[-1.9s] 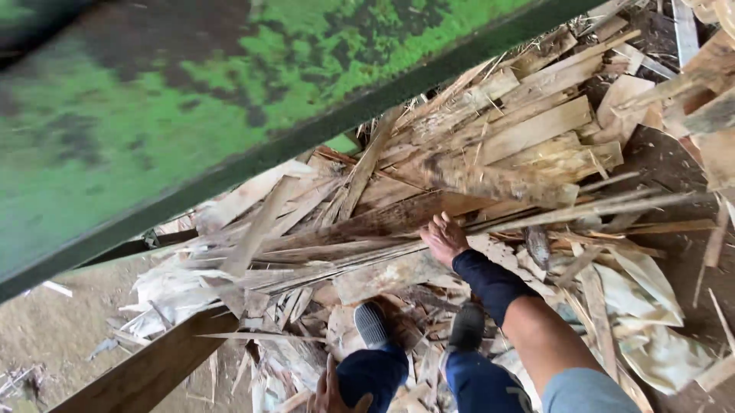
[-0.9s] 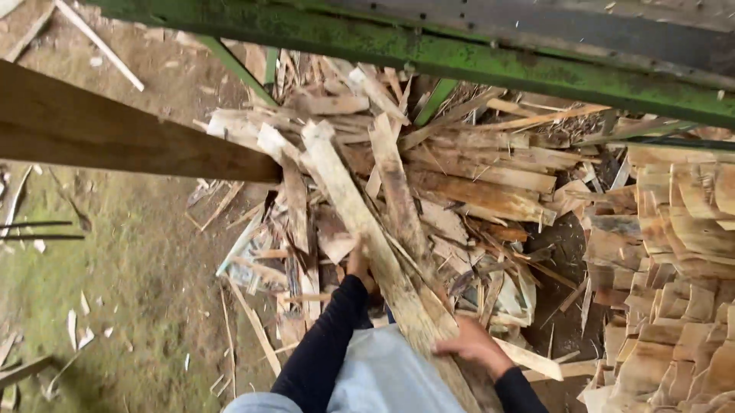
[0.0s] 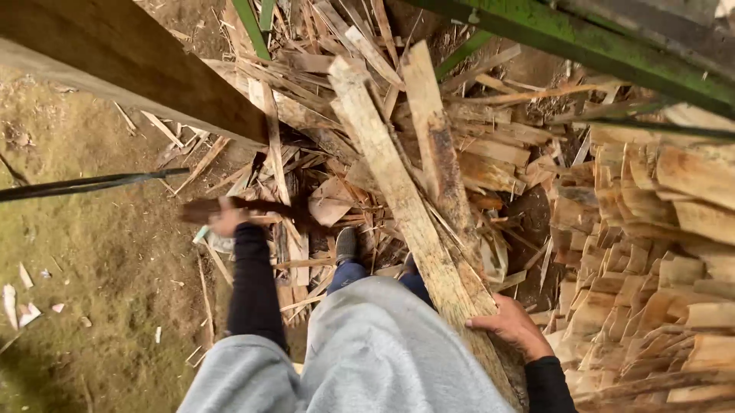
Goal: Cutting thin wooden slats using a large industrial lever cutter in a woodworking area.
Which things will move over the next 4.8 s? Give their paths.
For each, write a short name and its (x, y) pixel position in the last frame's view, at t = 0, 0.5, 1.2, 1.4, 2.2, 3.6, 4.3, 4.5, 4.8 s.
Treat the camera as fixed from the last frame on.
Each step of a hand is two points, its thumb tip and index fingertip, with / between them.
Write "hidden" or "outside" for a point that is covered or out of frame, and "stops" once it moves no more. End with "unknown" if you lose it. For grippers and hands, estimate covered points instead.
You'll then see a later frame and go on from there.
bundle of pale bark-stained slats: (427, 218) (455, 224) (446, 218) (425, 205) (560, 167) hidden hidden hidden hidden
left hand: (233, 193)/(237, 199) (373, 174)/(387, 175) (490, 248)/(500, 238) (453, 227)/(436, 214) (618, 243)/(602, 193) (396, 307)/(377, 291) (391, 243)/(379, 225) (408, 218)/(401, 205) (415, 182)/(408, 173)
right hand: (470, 322)/(477, 301) (529, 369)/(533, 339) (518, 336)/(529, 306) (520, 332)/(530, 306) unknown

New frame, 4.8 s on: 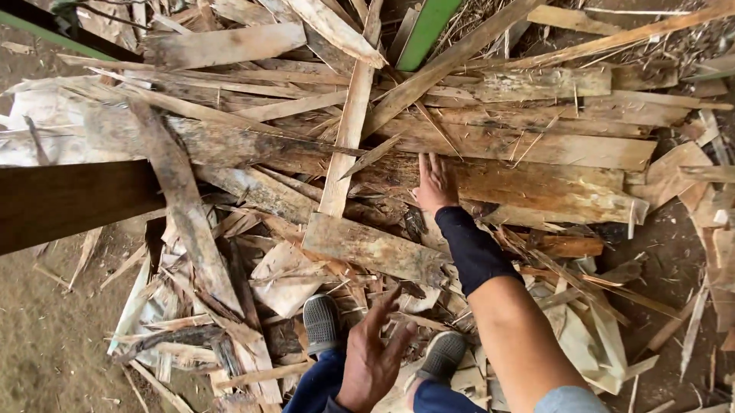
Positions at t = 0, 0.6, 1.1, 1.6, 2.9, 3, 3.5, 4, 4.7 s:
long wide dark-stained slat: (367, 163) (376, 159) (390, 184) (376, 239) (378, 268) (380, 268) (359, 264) (356, 262) (365, 262)
bunch of pale tan slats: hidden hidden hidden (542, 149) (555, 223) (541, 263) (499, 207) (488, 247) (472, 252)
left hand: (412, 324)/(396, 288) (403, 260)/(391, 234) (404, 240)/(392, 222) (400, 244)/(411, 245) (387, 260)/(396, 255) (386, 267)/(396, 263) (381, 267)/(385, 264) (380, 273)/(387, 271) (377, 266)/(378, 261)
right hand: (415, 190)/(425, 151) (426, 171)/(446, 132) (439, 200)/(445, 196) (427, 263)/(425, 241) (520, 212)/(513, 206) (509, 251)/(503, 246) (445, 203)/(471, 171) (437, 230)/(449, 206) (456, 259)/(465, 246)

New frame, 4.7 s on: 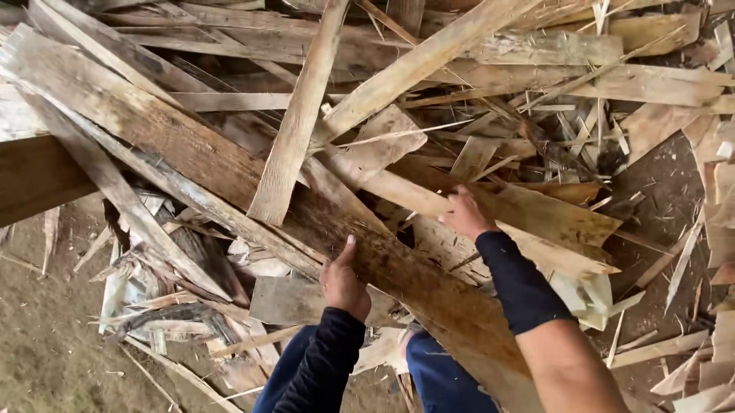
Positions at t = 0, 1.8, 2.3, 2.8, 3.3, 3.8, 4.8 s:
long wide dark-stained slat: (339, 233) outside outside outside outside outside hidden
bunch of pale tan slats: (459, 209) outside outside outside outside outside hidden
left hand: (349, 237)/(352, 231) outside outside outside outside outside unknown

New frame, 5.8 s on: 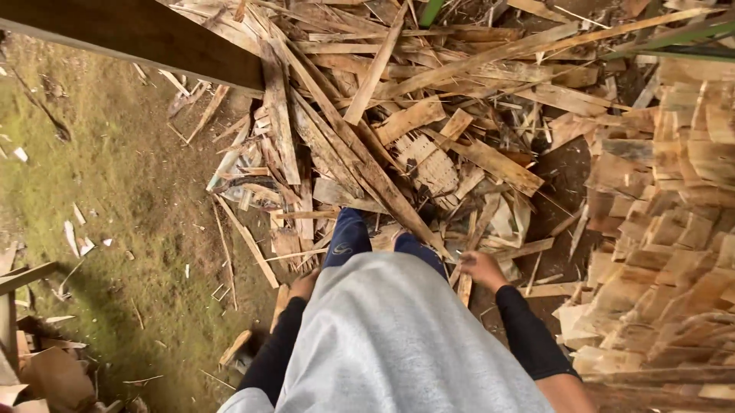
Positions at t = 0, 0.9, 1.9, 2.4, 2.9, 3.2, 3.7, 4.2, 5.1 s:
bundle of long tan and whitish slats: (362, 166) (344, 150) (346, 155) (347, 151) (341, 146) (350, 151) (404, 116) (379, 110) (374, 123)
short weathered grey slat: hidden hidden hidden hidden hidden hidden (317, 145) (352, 155) hidden
left hand: (314, 266)/(319, 263) (351, 233)/(333, 208) (316, 172)/(324, 184) (328, 168)/(328, 184) (333, 158)/(337, 165) (341, 170)/(350, 168) (343, 156)/(316, 161) (370, 167)/(371, 167) (299, 144)/(278, 140)
right hand: (459, 268)/(461, 257) (388, 202)/(397, 196) (400, 205)/(400, 206) (400, 200)/(394, 209) (392, 203)/(387, 221) (388, 192)/(383, 196) (434, 195)/(442, 193) (411, 179)/(420, 171) (437, 212)/(444, 198)

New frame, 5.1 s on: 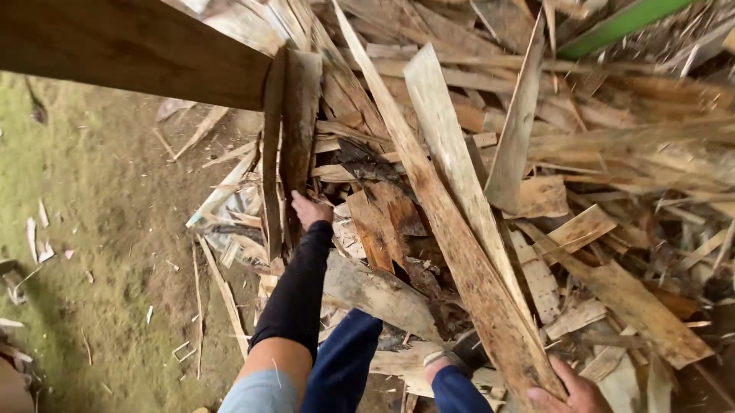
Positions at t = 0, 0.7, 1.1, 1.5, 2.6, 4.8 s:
bundle of long tan and whitish slats: (459, 224) (460, 201) (469, 272) (495, 371) hidden hidden
brown slat with a whitish end: (299, 138) (289, 177) (420, 327) outside hidden hidden
left hand: (325, 207)/(294, 195) (312, 243)/(300, 228) (430, 345)/(458, 335) outside unknown
right hand: (533, 395)/(546, 361) (510, 359)/(524, 336) (490, 380)/(520, 308) outside unknown

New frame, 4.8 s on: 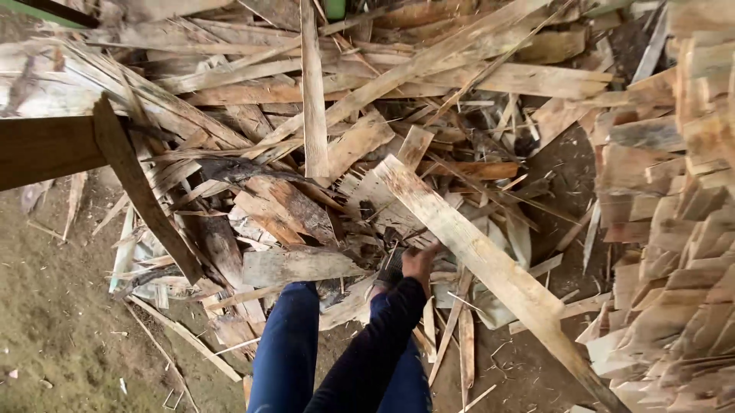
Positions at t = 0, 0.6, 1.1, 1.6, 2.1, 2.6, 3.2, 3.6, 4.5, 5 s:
wide pale slat with a narrow dark tail: (482, 258) outside hidden hidden hidden hidden hidden hidden hidden hidden
bunch of long narrow tan slats: (402, 75) (402, 75) (402, 75) (402, 75) (402, 75) (386, 74) (401, 157) (403, 188) (376, 220) (359, 214)

